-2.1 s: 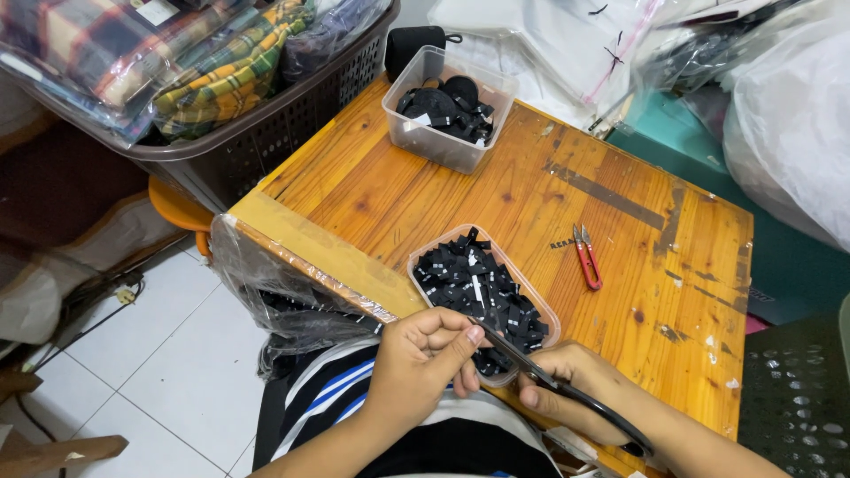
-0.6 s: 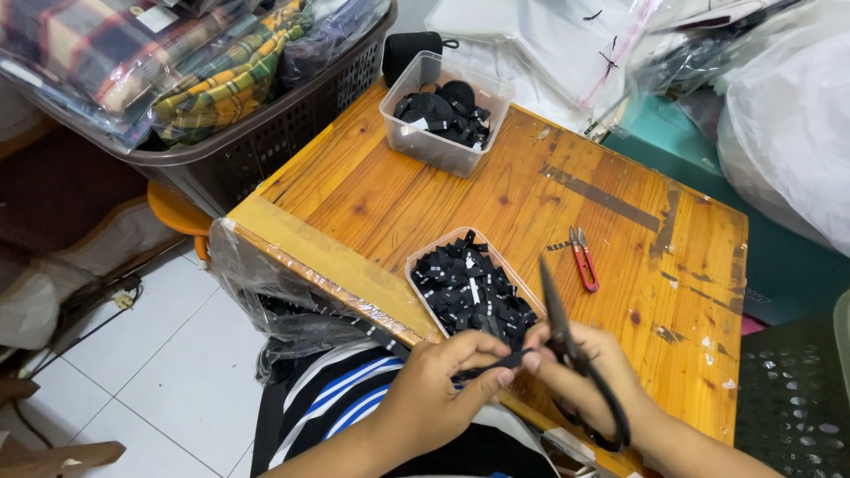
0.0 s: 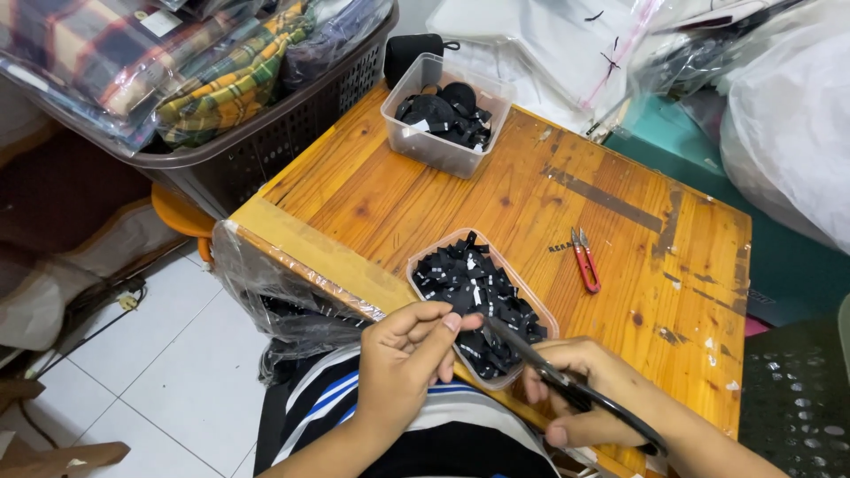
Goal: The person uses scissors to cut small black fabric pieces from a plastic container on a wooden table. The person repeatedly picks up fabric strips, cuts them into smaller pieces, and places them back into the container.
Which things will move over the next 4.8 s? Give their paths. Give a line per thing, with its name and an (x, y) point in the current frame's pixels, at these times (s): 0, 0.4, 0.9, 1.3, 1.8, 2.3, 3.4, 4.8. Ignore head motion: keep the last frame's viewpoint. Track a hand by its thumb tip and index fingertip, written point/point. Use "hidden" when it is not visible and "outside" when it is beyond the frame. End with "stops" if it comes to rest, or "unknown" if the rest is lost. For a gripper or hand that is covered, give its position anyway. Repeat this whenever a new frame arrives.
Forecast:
large black scissors: (564, 384) (558, 387) (547, 380) (545, 379) (566, 362) (578, 351) (553, 382) (544, 378)
black fabric label strip: (465, 323) (470, 319) (476, 324) (475, 323) (509, 362) (505, 360) (457, 310) (467, 320)
left hand: (454, 322)/(458, 318) (463, 328)/(466, 333) (475, 334)/(478, 340) (476, 331)/(479, 338) (506, 369)/(502, 379) (499, 369)/(499, 371) (450, 315)/(466, 328) (472, 321)/(486, 337)
right hand: (536, 438)/(536, 410) (522, 425)/(534, 413) (508, 388)/(538, 408) (504, 388)/(546, 408) (511, 369)/(515, 357) (532, 357)/(545, 366) (535, 451)/(538, 406) (510, 393)/(550, 409)

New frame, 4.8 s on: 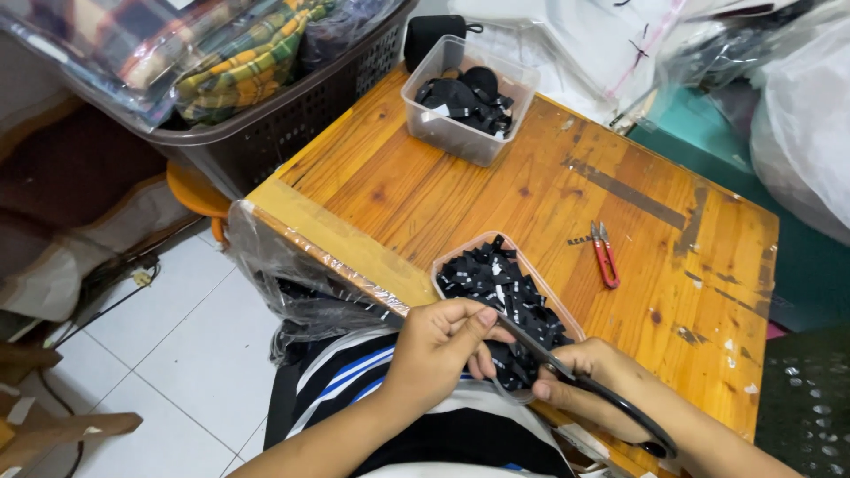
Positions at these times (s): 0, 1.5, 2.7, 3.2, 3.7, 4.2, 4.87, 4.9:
large black scissors: (564, 373) (602, 343) (571, 374) (578, 351) (594, 346) (582, 367) (576, 371) (576, 371)
black fabric label strip: (489, 311) (501, 335) (496, 313) (517, 349) (525, 348) (478, 298) (493, 317) (493, 317)
left hand: (495, 313)/(508, 329) (506, 337)/(511, 334) (501, 321)/(510, 331) (511, 339)/(511, 317) (524, 362)/(520, 355) (477, 308)/(476, 300) (500, 330)/(498, 322) (501, 331)/(499, 322)
right hand: (529, 386)/(569, 404) (578, 385)/(563, 345) (526, 392)/(556, 405) (531, 352)/(527, 348) (546, 337)/(547, 352) (589, 419)/(553, 390) (582, 405)/(552, 399) (576, 401)/(551, 400)

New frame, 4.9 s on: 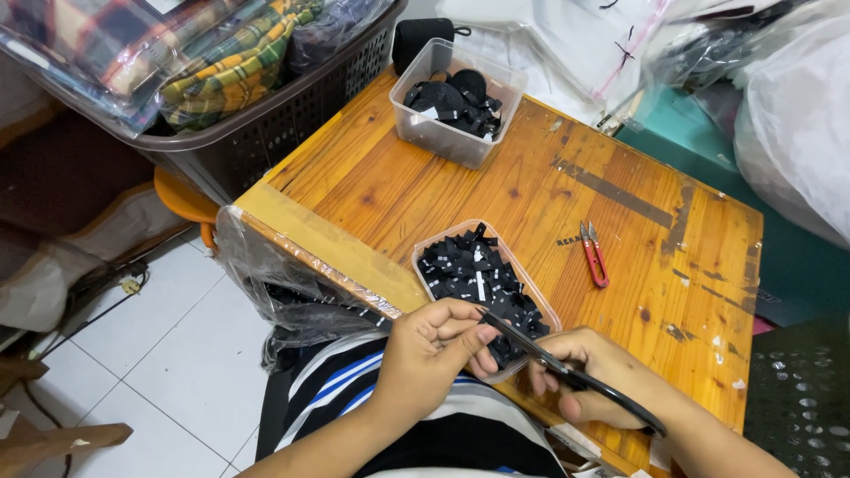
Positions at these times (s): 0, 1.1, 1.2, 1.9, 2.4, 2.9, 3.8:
large black scissors: (566, 370) (567, 345) (567, 347) (577, 363) (565, 365) (565, 367) (582, 353)
black fabric label strip: (483, 319) (513, 348) (513, 349) (477, 300) (472, 299) (488, 313) (486, 312)
left hand: (491, 332)/(489, 323) (518, 360)/(516, 317) (520, 363)/(518, 319) (470, 312)/(476, 299) (468, 310)/(480, 299) (484, 318)/(498, 323) (482, 315)/(495, 319)
right hand: (565, 401)/(542, 400) (519, 349)/(516, 353) (519, 346)/(523, 359) (554, 423)/(538, 384) (530, 409)/(537, 390) (525, 403)/(538, 395) (529, 367)/(538, 373)

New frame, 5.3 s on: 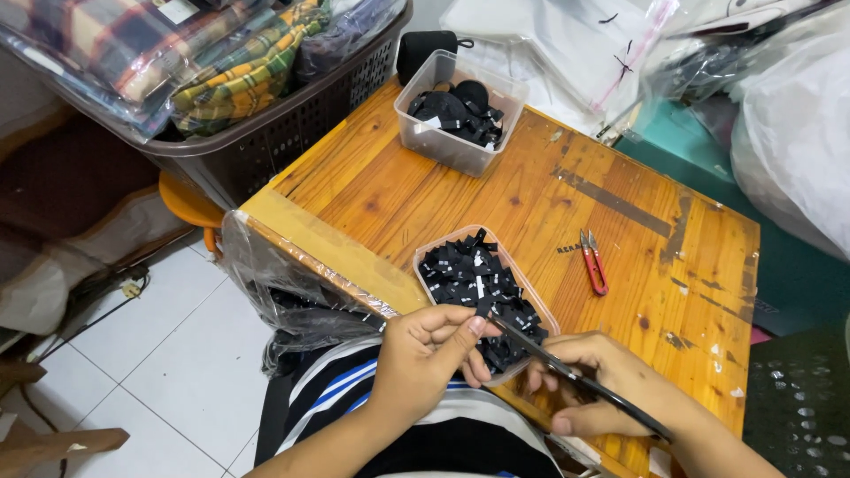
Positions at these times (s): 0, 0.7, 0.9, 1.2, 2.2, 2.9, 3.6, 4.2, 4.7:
large black scissors: (571, 374) (571, 382) (567, 381) (566, 377) (586, 339) (578, 380) (566, 378) (561, 379) (570, 360)
black fabric label strip: (482, 311) (491, 325) (489, 324) (490, 323) (522, 343) (484, 316) (491, 327) (489, 327) (512, 352)
left hand: (483, 324)/(495, 330) (493, 331)/(507, 343) (491, 330)/(504, 342) (493, 331)/(506, 342) (513, 362)/(514, 350) (482, 329)/(482, 316) (493, 337)/(493, 322) (493, 336)/(495, 323) (495, 357)/(503, 319)
right hand: (543, 424)/(531, 397) (533, 415)/(536, 405) (520, 408)/(539, 409) (520, 409)/(543, 413) (544, 332)/(541, 337) (544, 420)/(574, 406) (525, 390)/(563, 411) (520, 389)/(560, 409) (520, 365)/(513, 355)

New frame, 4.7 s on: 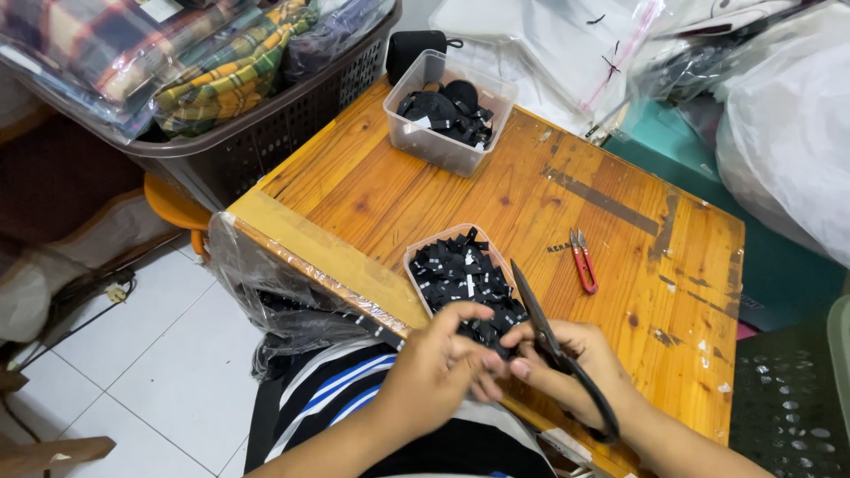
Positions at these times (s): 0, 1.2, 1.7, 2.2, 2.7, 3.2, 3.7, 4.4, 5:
large black scissors: (559, 357) (561, 372) (554, 379) (548, 375) (558, 359) (554, 349) (570, 345) (555, 374) (546, 374)
black fabric label strip: (502, 351) (465, 304) (478, 328) (477, 327) (479, 330) (500, 358) (501, 346) (476, 315) (477, 323)
left hand: (485, 356)/(492, 318) (463, 321)/(467, 315) (482, 338)/(487, 348) (483, 337)/(486, 350) (484, 338)/(487, 346) (513, 372)/(507, 368) (493, 354)/(500, 356) (480, 329)/(484, 335) (484, 334)/(485, 344)
right hand: (510, 364)/(503, 354) (535, 431)/(515, 377) (518, 418)/(519, 397) (509, 389)/(536, 397) (516, 369)/(510, 361) (513, 346)/(515, 354) (534, 347)/(528, 352) (527, 430)/(529, 399) (505, 388)/(529, 405)

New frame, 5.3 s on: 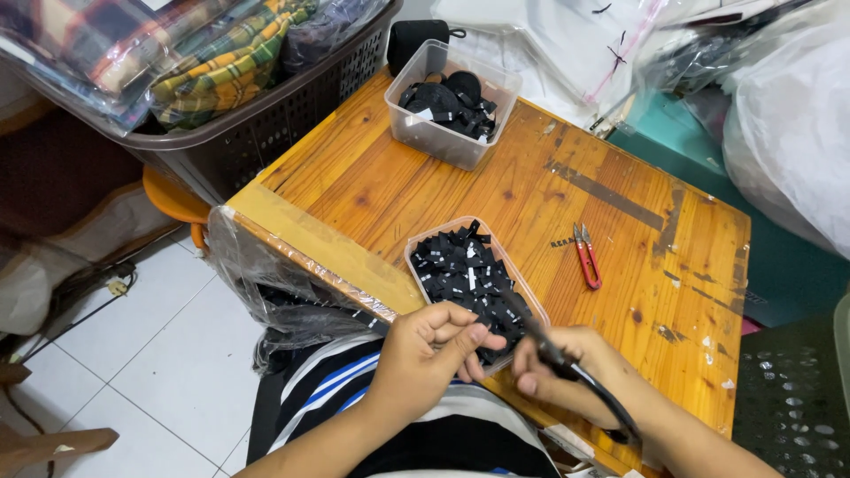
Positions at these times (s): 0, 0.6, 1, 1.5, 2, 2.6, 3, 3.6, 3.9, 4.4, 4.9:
large black scissors: (567, 368) (562, 350) (595, 343) (574, 375) (567, 376) (561, 369) (562, 357) (576, 357) (554, 372) (555, 376) (549, 368)
black fabric label strip: (479, 321) (503, 356) (500, 344) (479, 310) (490, 326) (486, 323) (507, 357) (474, 313) (465, 305) (482, 322) (480, 320)
left hand: (484, 329)/(483, 334) (518, 374)/(509, 368) (498, 350)/(501, 360) (477, 324)/(490, 322) (494, 337)/(508, 346) (488, 333)/(496, 344) (513, 370)/(515, 377) (477, 327)/(480, 325) (464, 316)/(473, 318) (488, 335)/(489, 348) (484, 330)/(484, 342)
right hand: (512, 382)/(520, 385) (514, 348)/(520, 356) (577, 407)/(555, 351) (549, 433)/(551, 406) (526, 411)/(555, 409) (515, 403)/(540, 406) (513, 357)/(515, 361) (555, 419)/(536, 373) (535, 427)/(530, 400) (513, 411)/(536, 406) (505, 383)/(536, 393)

